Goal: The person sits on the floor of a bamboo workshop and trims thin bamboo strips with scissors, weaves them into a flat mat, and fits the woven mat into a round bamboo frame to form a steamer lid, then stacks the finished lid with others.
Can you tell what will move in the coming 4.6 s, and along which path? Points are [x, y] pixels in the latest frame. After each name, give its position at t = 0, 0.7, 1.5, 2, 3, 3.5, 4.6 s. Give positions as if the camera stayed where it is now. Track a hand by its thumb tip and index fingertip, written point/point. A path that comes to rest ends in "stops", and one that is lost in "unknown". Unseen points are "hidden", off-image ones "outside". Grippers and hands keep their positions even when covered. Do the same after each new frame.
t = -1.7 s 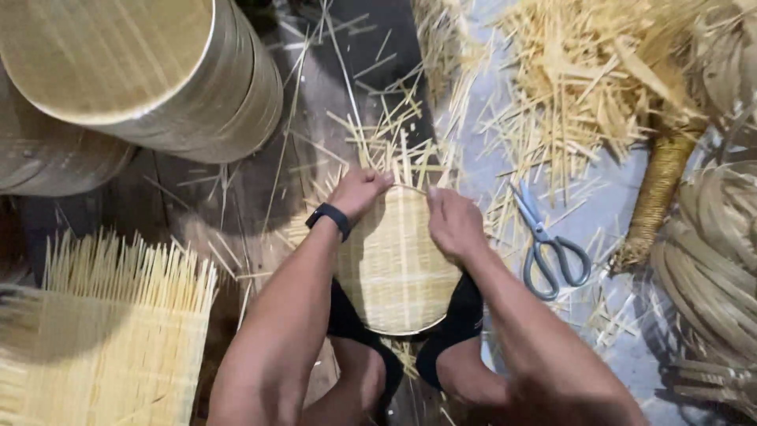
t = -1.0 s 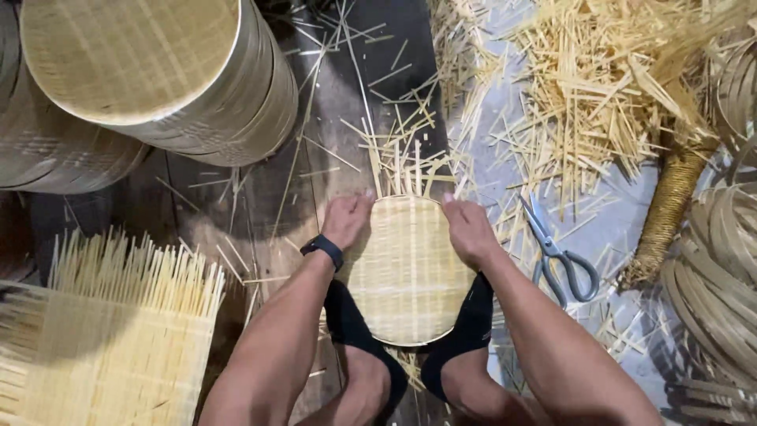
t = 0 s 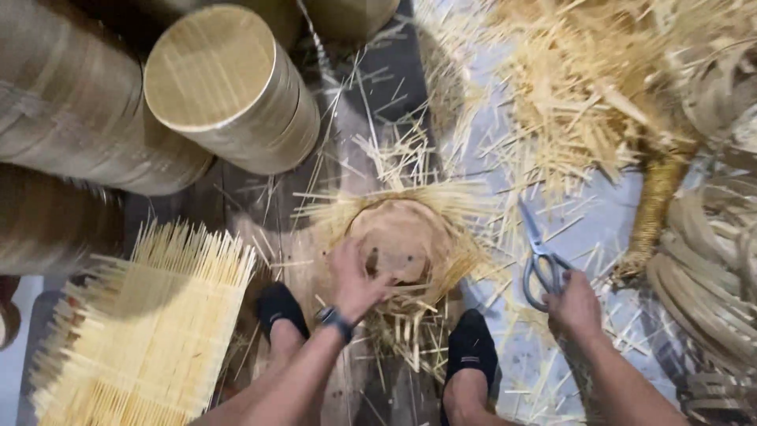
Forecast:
round woven bamboo lid with wooden mould: [399, 248] [415, 256] [409, 269] [414, 274] [400, 270] [409, 274] [415, 272]
blue-grey scissors: [542, 254] [553, 268] [486, 255] [472, 240] [481, 246] [483, 235] [498, 255]
left hand: [390, 273]/[362, 238] [422, 301]/[430, 257] [423, 293]/[396, 236] [416, 305]/[414, 243] [429, 279]/[373, 240] [423, 309]/[402, 238] [434, 291]/[400, 228]
right hand: [545, 296]/[567, 276] [537, 297]/[548, 310] [492, 280]/[514, 267] [491, 262]/[507, 242] [496, 265]/[507, 250] [501, 257]/[513, 247] [508, 276]/[524, 263]

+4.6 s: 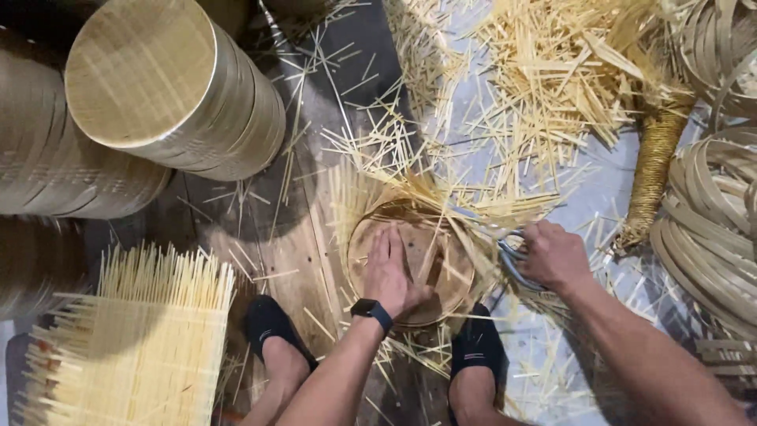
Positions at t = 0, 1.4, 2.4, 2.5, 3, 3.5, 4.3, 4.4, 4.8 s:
round woven bamboo lid with wooden mould: [410, 263] [404, 260] [397, 275] [397, 275] [395, 277] [390, 271] [410, 265] [410, 273] [410, 280]
blue-grey scissors: [497, 237] [471, 214] [476, 232] [474, 228] [578, 232] [578, 138] [538, 218] stops
bunch of bamboo strip offcuts: hidden [475, 207] [456, 230] [459, 229] [461, 227] [512, 101] [558, 34] stops
left hand: [432, 281]/[389, 218] [440, 272]/[399, 232] [394, 278]/[420, 256] [394, 279]/[419, 260] [419, 281]/[382, 254] [396, 272]/[367, 237] [434, 205]/[420, 198] [426, 209]/[420, 208] [354, 255]/[352, 252]
right hand: [511, 254]/[527, 237] [498, 223]/[505, 220] [489, 244]/[510, 237] [482, 244]/[502, 234] [567, 250]/[587, 255] [569, 133]/[595, 153] [462, 252]/[468, 258] [464, 259]/[474, 258] [477, 271]/[475, 268]

